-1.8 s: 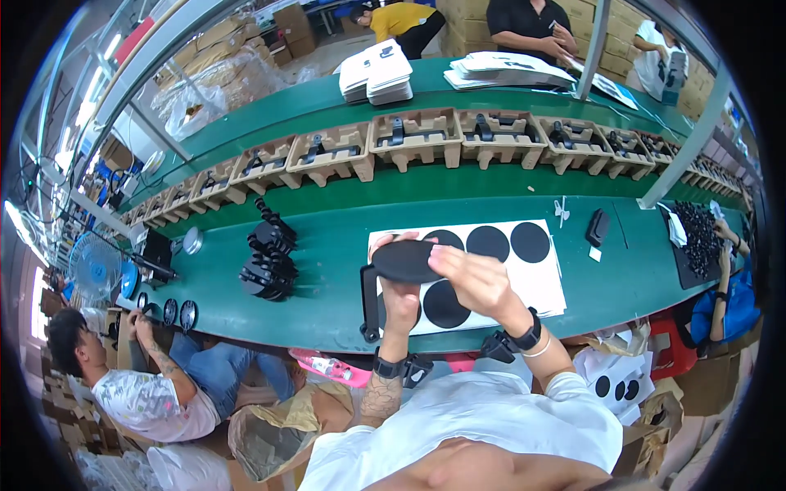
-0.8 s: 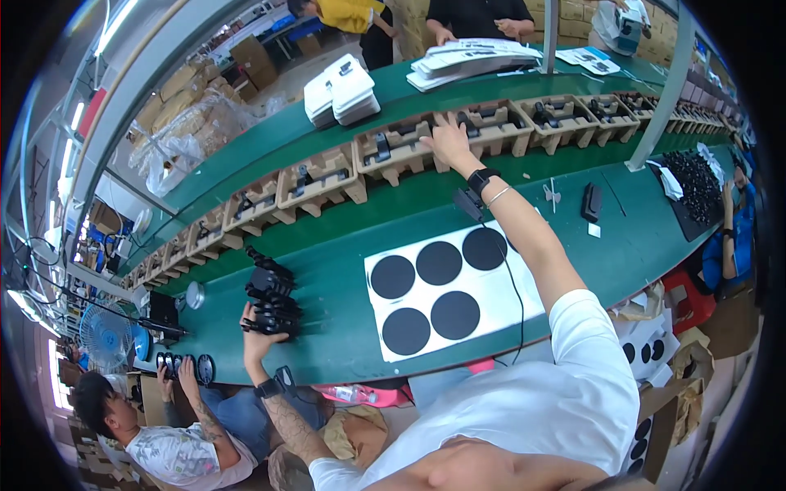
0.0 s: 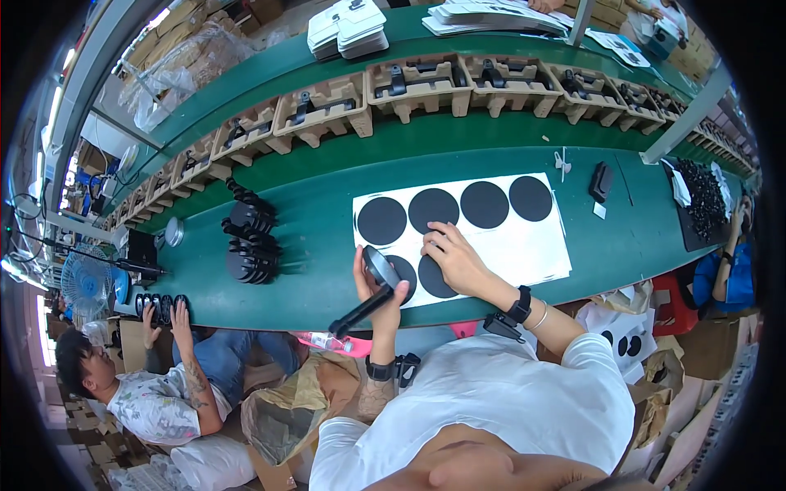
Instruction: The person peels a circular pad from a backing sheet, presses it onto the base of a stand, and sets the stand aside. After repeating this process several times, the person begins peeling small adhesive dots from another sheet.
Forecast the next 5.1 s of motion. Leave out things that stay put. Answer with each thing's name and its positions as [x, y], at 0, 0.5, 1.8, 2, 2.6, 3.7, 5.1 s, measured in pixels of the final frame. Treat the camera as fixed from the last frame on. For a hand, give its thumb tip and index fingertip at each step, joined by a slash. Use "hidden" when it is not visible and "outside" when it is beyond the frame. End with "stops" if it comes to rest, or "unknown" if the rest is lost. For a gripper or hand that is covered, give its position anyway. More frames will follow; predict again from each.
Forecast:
black stand with round base: [378, 273] [384, 271] [424, 285] [424, 282] [422, 280] [394, 68] hidden
black circular pad: [438, 275] [487, 254] [436, 289] [435, 296] [434, 285] hidden hidden
left hand: [405, 279]/[356, 249] [408, 273]/[362, 248] [362, 321]/[404, 224] [380, 316]/[403, 222] [436, 319]/[393, 232] [246, 276]/[224, 245] [421, 202]/[413, 182]
right hand: [442, 259]/[429, 253] [489, 236]/[493, 236] [481, 272]/[490, 266] [478, 273]/[488, 267] [453, 254]/[466, 241] [414, 59]/[414, 56] [540, 179]/[526, 171]

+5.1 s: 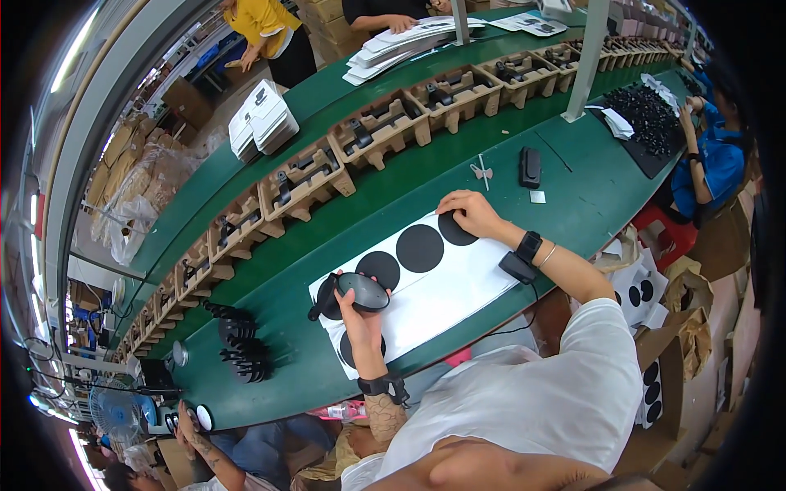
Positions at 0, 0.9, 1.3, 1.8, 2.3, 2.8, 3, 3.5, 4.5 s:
black stand with round base: [360, 292] [371, 303] [374, 348] [376, 347] [375, 349] [371, 343] [352, 350] [329, 342] [284, 183]
black circular pad: [458, 226] [468, 251] [385, 344] [375, 356] [374, 357] [375, 349] [351, 358] [330, 343] hidden
left hand: [351, 290]/[342, 272] [334, 310]/[346, 277] [320, 375]/[343, 302] [320, 381]/[342, 305] [366, 380]/[345, 308] [385, 373]/[335, 320] [334, 381]/[318, 320] [335, 369]/[325, 316] [253, 382]/[225, 351]
right hand: [459, 214]/[442, 213] [502, 245]/[504, 237] [424, 319]/[424, 314] [422, 326]/[423, 318] [416, 329]/[418, 321] [387, 321]/[403, 309] [397, 321]/[411, 302] [367, 354]/[355, 345] [293, 205]/[301, 183]

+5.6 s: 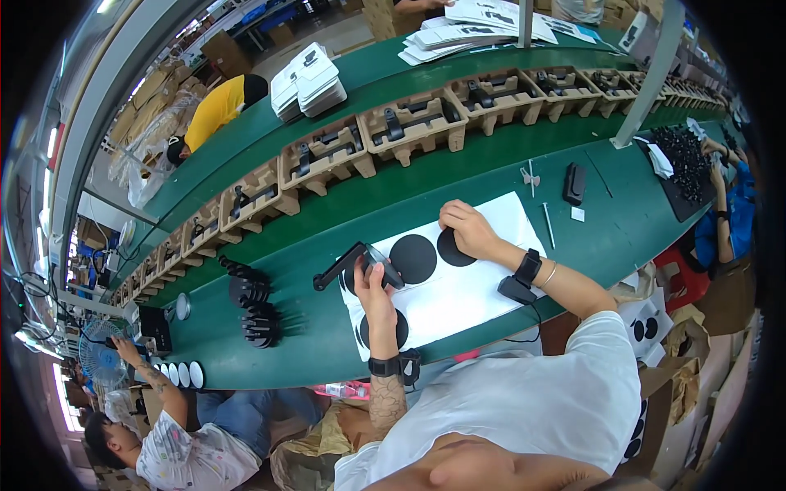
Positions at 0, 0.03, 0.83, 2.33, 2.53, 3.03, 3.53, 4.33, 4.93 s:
black stand with round base: [378, 268] [379, 268] [396, 323] [380, 381] [382, 387] [298, 177] [291, 156] [300, 159] hidden
black stand with round base: hidden hidden hidden hidden hidden hidden [255, 324] [288, 338] [350, 294]
black circular pad: [457, 245] [457, 245] [409, 322] [383, 387] [387, 389] [295, 180] hidden hidden hidden
left hand: [376, 264]/[364, 251] [375, 263]/[364, 251] [336, 334]/[367, 280] [362, 402]/[349, 341] [379, 401]/[356, 353] [254, 355]/[220, 351] [272, 343]/[246, 312] [303, 356]/[258, 320] [326, 291]/[334, 271]
right hand: [457, 226]/[448, 227] [459, 224]/[450, 225] [442, 316]/[453, 308] [419, 366]/[421, 348] [424, 391]/[409, 393] [298, 166]/[295, 151] [299, 170]/[311, 157] [317, 190]/[299, 179] [398, 256]/[384, 260]

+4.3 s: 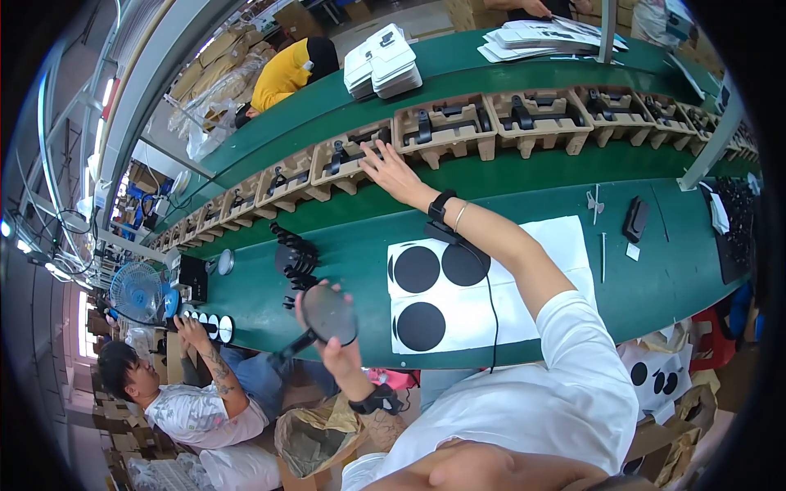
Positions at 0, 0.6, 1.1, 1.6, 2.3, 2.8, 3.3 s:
black stand with round base: [327, 317] [397, 283] [400, 281] [409, 287] [423, 325] [424, 327] [421, 333]
black circular pad: [465, 263] [459, 266] [461, 266] [516, 259] [440, 315] [437, 320] [434, 326]
left hand: [338, 337]/[301, 293] [374, 276]/[385, 257] [379, 273]/[390, 256] [379, 283]/[399, 259] [365, 339]/[405, 283] [365, 344]/[404, 283] [394, 357]/[403, 287]
right hand: [382, 174]/[365, 160] [451, 254]/[436, 255] [457, 256]/[447, 255] [538, 273]/[545, 266] [469, 329]/[478, 319] [468, 330]/[480, 321] [468, 333]/[477, 326]

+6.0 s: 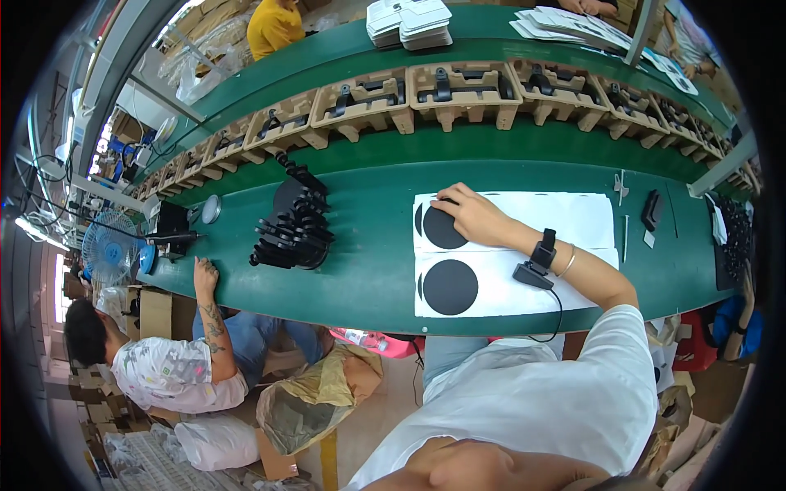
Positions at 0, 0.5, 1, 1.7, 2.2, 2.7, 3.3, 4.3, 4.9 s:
black stand with round base: hidden hidden hidden hidden [269, 255] [263, 236] [407, 307] [432, 311] [399, 303]
black circular pad: [447, 226] [448, 227] [451, 229] [498, 204] [514, 206] [516, 213] [419, 310] [438, 314] [399, 307]
right hand: [459, 219]/[437, 206] [458, 221]/[438, 206] [457, 219]/[439, 208] [495, 177]/[494, 180] [507, 177]/[504, 184] [510, 181]/[506, 188] [474, 292]/[476, 281] [483, 292]/[485, 280] [454, 322]/[448, 305]

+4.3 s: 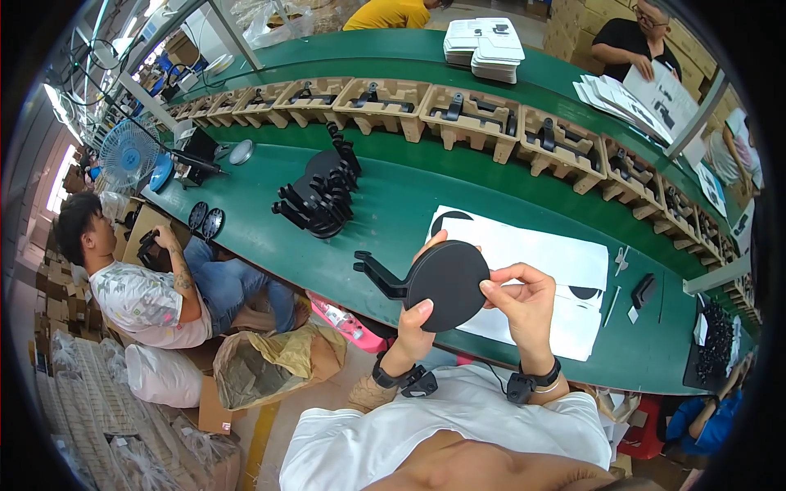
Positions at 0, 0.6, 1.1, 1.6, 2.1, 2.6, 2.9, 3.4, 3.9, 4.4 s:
black stand with round base: [441, 286] [416, 269] [403, 216] [418, 86] hidden hidden hidden hidden hidden hidden
black circular pad: [450, 285] [418, 268] [410, 215] hidden hidden hidden hidden hidden hidden hidden
left hand: [430, 302]/[443, 233] [401, 283]/[399, 223] [416, 259]/[426, 225] [445, 274]/[437, 256] [452, 277]/[446, 266] [547, 358]/[548, 358] [563, 350]/[569, 353] [539, 311]/[550, 308] [522, 304]/[528, 294] [521, 309]/[521, 309]
right hand: [487, 285]/[491, 277] [454, 304]/[457, 283] [436, 225]/[434, 205] [434, 74]/[435, 71] [435, 137]/[446, 116] [555, 360]/[590, 338] [568, 353]/[608, 336] [546, 316]/[579, 298] [532, 309]/[561, 290] [530, 308]/[563, 289]

